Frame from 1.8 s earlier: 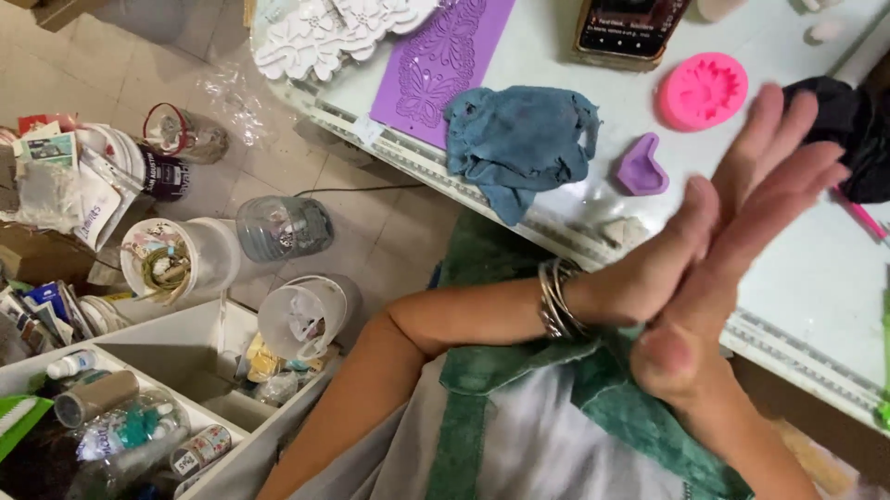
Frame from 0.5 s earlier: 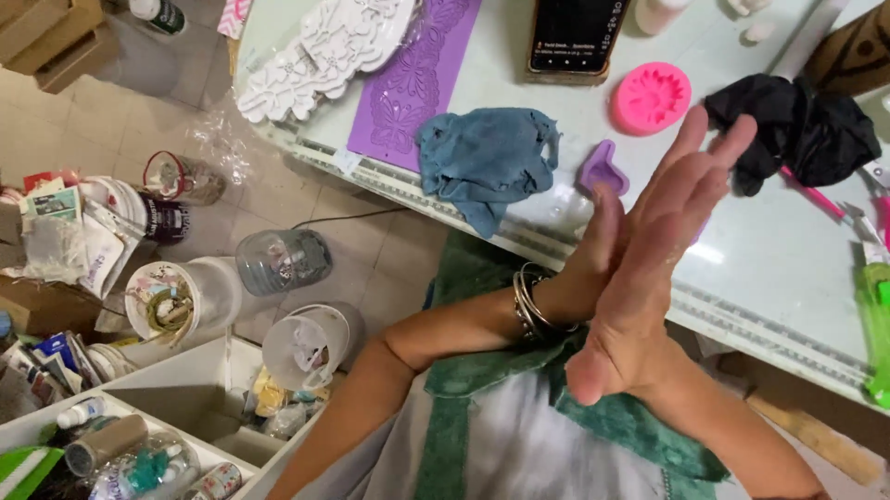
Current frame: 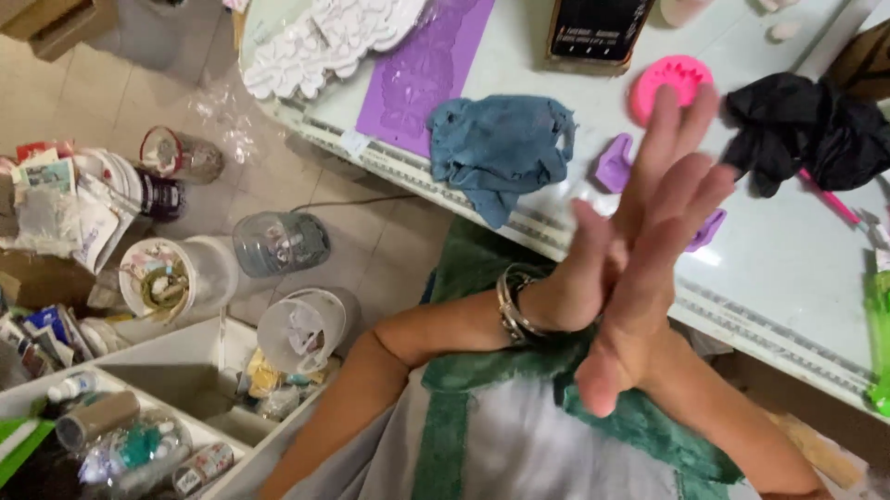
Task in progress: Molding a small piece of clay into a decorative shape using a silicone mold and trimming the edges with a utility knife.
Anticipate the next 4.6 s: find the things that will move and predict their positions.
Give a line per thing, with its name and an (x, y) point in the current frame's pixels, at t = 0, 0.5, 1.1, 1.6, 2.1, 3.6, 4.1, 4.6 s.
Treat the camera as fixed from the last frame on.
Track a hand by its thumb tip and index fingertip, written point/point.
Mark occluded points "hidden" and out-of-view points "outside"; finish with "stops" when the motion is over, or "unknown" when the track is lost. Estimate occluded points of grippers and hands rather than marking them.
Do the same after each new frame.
left hand: (589, 266)/(686, 154) (566, 275)/(678, 126) (647, 195)/(733, 140) (639, 263)/(716, 130) (648, 317)/(745, 140) (596, 259)/(720, 121) (667, 155)/(747, 147) (639, 195)/(755, 107)
right hand: (603, 228)/(741, 161) (632, 164)/(699, 121) (650, 182)/(715, 138) (643, 180)/(701, 135) (602, 187)/(728, 93) (608, 377)/(760, 235) (616, 302)/(791, 200) (635, 357)/(795, 167)

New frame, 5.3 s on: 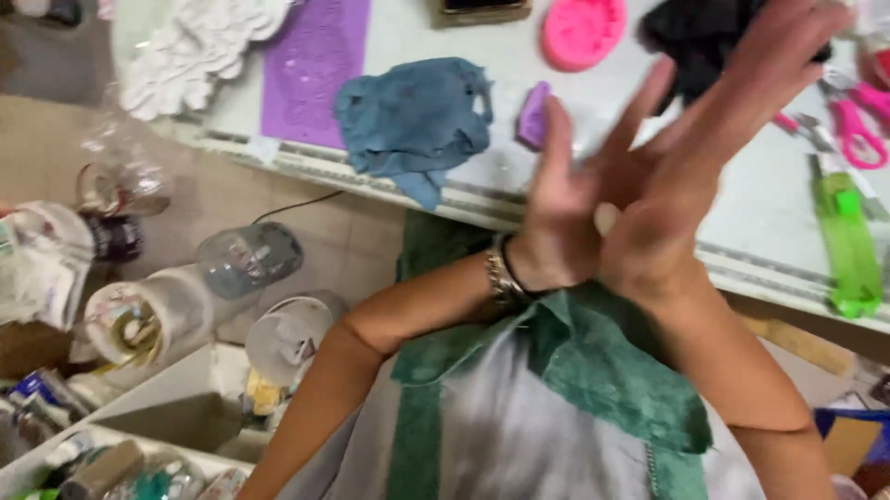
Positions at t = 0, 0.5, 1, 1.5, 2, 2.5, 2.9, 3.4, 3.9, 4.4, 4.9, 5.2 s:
smooth white clay ball: (606, 218) (606, 207) (606, 211) (663, 205) (678, 187) (629, 164) (628, 167) (621, 167) (614, 169) (611, 171) (624, 162) (620, 165)
left hand: (554, 103)/(680, 71) (598, 109)/(691, 94) (614, 144)/(664, 148) (536, 287)/(516, 280) (502, 262)/(535, 252) (600, 158)/(617, 146) (615, 165)/(614, 158) (594, 173)/(614, 149) (612, 181)/(611, 160) (595, 157)/(588, 160) (595, 156)/(597, 152) (595, 177)/(606, 152)
right hand: (752, 150)/(798, 46) (865, 253)/(856, 218) (607, 223)/(629, 191) (679, 214)/(640, 211) (682, 201)/(687, 177) (627, 178)/(639, 157) (631, 184)/(640, 164) (627, 184)/(635, 160) (626, 172)/(632, 163) (638, 178)/(630, 169) (644, 186)/(652, 167) (621, 185)/(633, 165)

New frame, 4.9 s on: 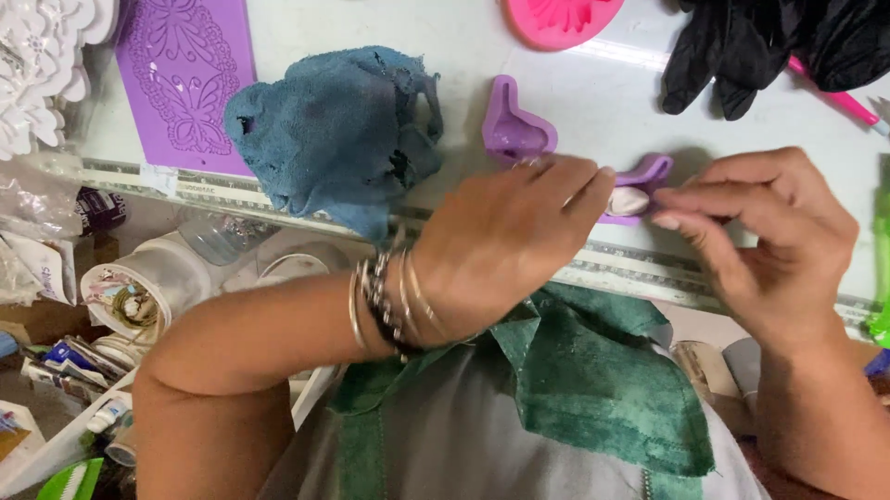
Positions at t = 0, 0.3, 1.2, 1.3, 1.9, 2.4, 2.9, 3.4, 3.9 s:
left hand: (585, 195)/(587, 199) (584, 226)/(602, 192) (611, 237)/(623, 195) (612, 237)/(622, 199) (602, 235)/(620, 195) (590, 217)/(618, 193) (596, 246)/(616, 190) (612, 244)/(627, 206) (602, 249)/(629, 205)
right hand: (653, 224)/(667, 199) (623, 221)/(640, 194) (673, 167)/(638, 191) (667, 180)/(639, 189) (650, 191)/(634, 186) (659, 205)/(643, 196) (639, 214)/(645, 183) (669, 205)/(661, 167) (670, 193)/(632, 186)

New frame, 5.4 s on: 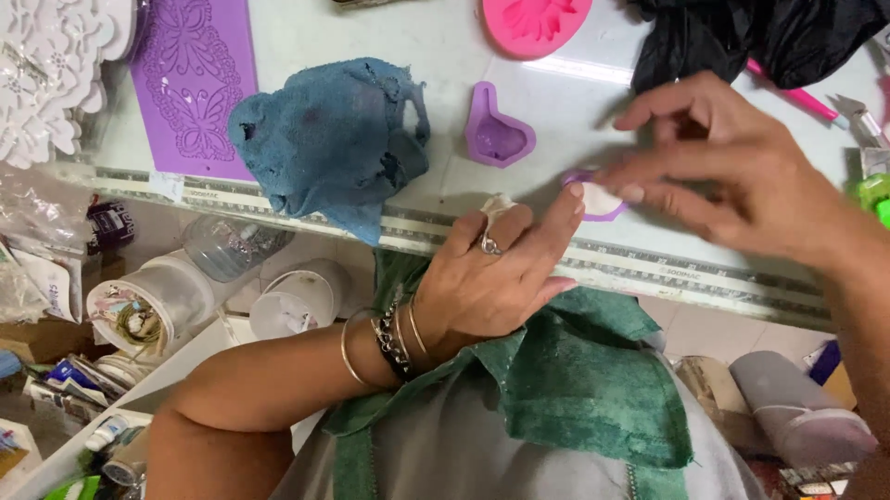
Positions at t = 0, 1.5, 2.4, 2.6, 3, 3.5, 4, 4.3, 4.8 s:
smooth white clay ball: (599, 200) (612, 194) (610, 194) (604, 198) (600, 202) (599, 194) (604, 194) (600, 195) (614, 187)
left hand: (568, 273)/(575, 206) (579, 249)/(594, 190) (591, 274)/(594, 202) (594, 272)/(595, 198) (590, 257)/(592, 201) (608, 217)/(593, 192) (596, 263)/(617, 188) (604, 261)/(611, 192) (600, 263)/(619, 187)
right hand: (631, 203)/(608, 184) (626, 205)/(628, 159) (632, 198)/(603, 168) (644, 191)/(615, 178) (647, 176)/(618, 183) (638, 189)/(619, 170) (659, 182)/(621, 157) (632, 188)/(624, 185) (652, 184)/(616, 156)

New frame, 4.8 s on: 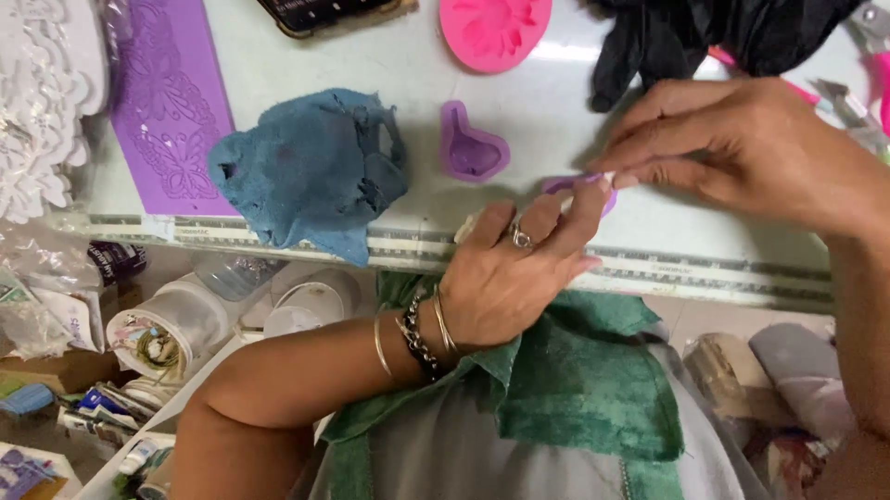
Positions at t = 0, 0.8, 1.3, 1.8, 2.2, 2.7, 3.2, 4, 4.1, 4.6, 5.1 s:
smooth white clay ball: (592, 187) (585, 218) (621, 271) (631, 298) (636, 298) (632, 298) (637, 315) (629, 317) (621, 308) (610, 327) (599, 334)
small purple bird-shaped silicone mold: (581, 192) (585, 215) (618, 260) (627, 286) (629, 290) (624, 293) (635, 308) (625, 305) (618, 293) (605, 313) (595, 319)
left hand: (588, 262)/(598, 188) (581, 245)/(566, 189) (600, 300)/(605, 242) (590, 322)/(610, 283) (581, 326)/(597, 277) (582, 337)/(585, 289) (591, 356)/(591, 320) (602, 353)/(609, 309) (597, 349)/(613, 300) (597, 380)/(591, 334) (600, 355)/(598, 300)
right hand: (628, 185)/(589, 158) (595, 216)/(598, 182) (624, 270)/(633, 226) (619, 300)/(628, 262) (621, 314)/(622, 285) (608, 329)/(624, 287) (632, 327)/(684, 295) (619, 335)/(675, 286) (620, 322)/(668, 287) (641, 322)/(668, 298) (662, 336)/(655, 301)

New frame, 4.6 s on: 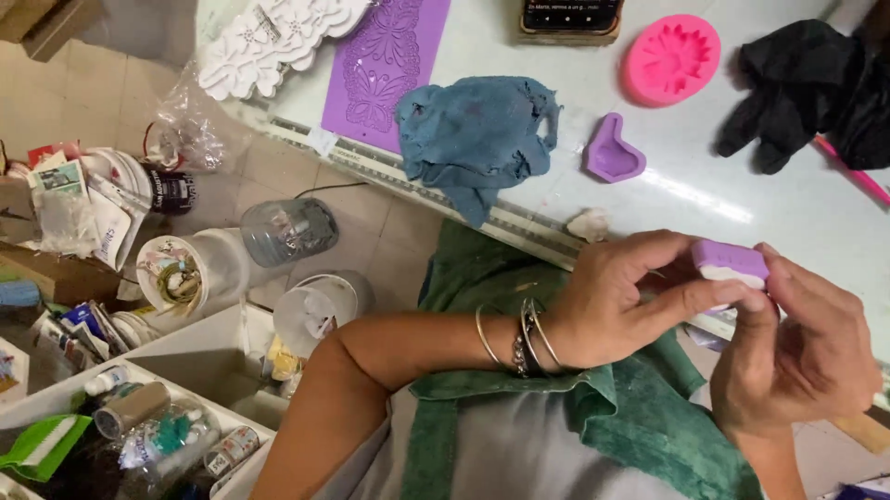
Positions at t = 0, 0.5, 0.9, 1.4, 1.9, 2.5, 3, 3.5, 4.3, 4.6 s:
smooth white clay ball: (731, 276) (719, 281) (727, 287) (670, 321) (609, 307) (608, 253) (648, 259) (660, 266) (680, 254) (687, 255)
small purple bird-shaped silicone mold: (730, 264) (719, 268) (726, 271) (678, 319) (616, 307) (621, 245) (657, 250) (668, 257) (685, 245) (693, 247)
rough off-white clay lump: (590, 224) (590, 224) (590, 224) (590, 224) (582, 219) (706, 218) (749, 207) stops
left hand: (728, 295)/(717, 275) (723, 291)/(726, 253) (722, 290)/(726, 266) (697, 357)/(705, 324) (623, 334)/(649, 294) (638, 283)/(653, 227) (642, 266)/(655, 241) (664, 279)/(653, 259) (671, 270)/(678, 232) (673, 268)/(682, 247)
right hand: (753, 283)/(778, 271) (778, 286)/(770, 267) (817, 286)/(789, 276) (786, 264)/(798, 269) (597, 231)/(592, 224) (704, 227)/(710, 205) (737, 250)/(757, 202) (670, 289)/(680, 257) (680, 278)/(698, 243) (695, 272)/(706, 251)

